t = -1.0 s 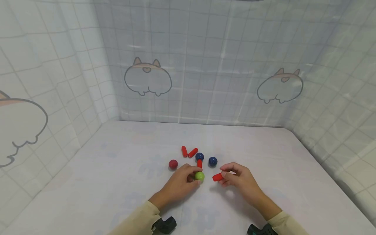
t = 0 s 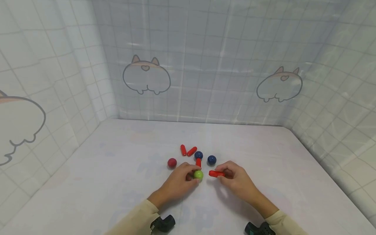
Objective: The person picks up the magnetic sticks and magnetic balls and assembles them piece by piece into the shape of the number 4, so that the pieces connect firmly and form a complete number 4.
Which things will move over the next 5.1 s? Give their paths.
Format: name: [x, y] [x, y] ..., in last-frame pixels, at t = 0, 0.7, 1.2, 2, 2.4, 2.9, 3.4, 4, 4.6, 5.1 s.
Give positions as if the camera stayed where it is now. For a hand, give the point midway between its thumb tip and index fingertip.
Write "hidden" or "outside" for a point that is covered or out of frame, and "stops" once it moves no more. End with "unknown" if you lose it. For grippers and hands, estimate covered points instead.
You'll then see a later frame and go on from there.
right hand: [212, 176] [208, 178] [206, 178] [207, 179] [208, 179] [210, 178] [214, 177] [218, 173] [220, 167] [218, 171]

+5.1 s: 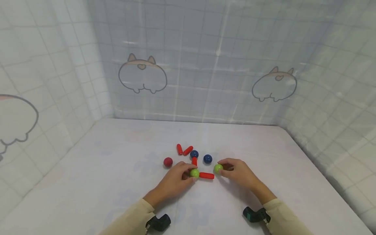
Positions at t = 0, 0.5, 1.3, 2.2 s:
right hand: [213, 170] [217, 171] [215, 175] [212, 179]

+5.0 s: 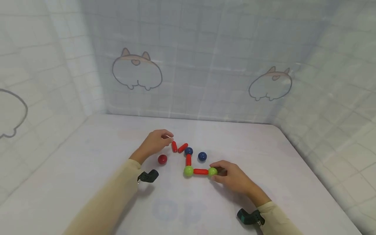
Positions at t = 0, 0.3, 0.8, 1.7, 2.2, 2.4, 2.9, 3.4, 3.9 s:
red magnetic stick: [175, 147] [175, 147] [175, 147] [173, 148] [175, 140] [176, 135] [190, 135] [202, 139] [209, 143]
left hand: [166, 139] [166, 139] [167, 142] [167, 144] [170, 136] [171, 131] [185, 131] [199, 134] [206, 139]

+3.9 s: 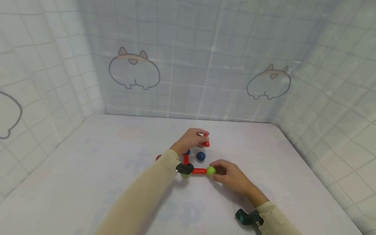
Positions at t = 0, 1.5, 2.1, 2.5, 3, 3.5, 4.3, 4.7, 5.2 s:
red magnetic stick: [206, 141] [212, 156] [211, 158] stops
left hand: [203, 138] [210, 151] [209, 154] [209, 154] [209, 155] [208, 155] [208, 155] [208, 155] [204, 150]

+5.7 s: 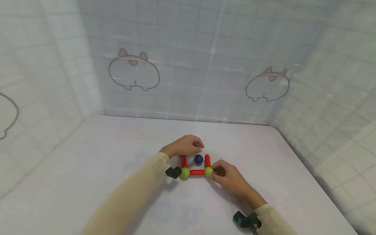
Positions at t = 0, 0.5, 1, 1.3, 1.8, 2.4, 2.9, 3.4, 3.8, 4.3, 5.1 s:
blue magnetic ball: [199, 159] [199, 160] [200, 159] [200, 156] [200, 155] [202, 151] [202, 148] [201, 147] [203, 147] stops
left hand: [197, 150] [198, 157] [196, 161] [197, 157] [197, 155] [199, 151] [198, 148] [198, 148] [200, 148] stops

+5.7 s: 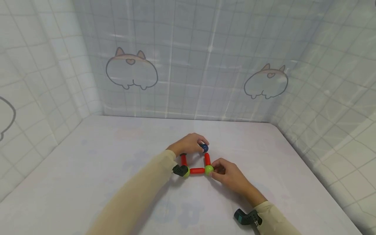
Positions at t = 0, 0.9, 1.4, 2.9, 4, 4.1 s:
left hand: [201, 149] [201, 150] [201, 150] [174, 145] [172, 150] [172, 150]

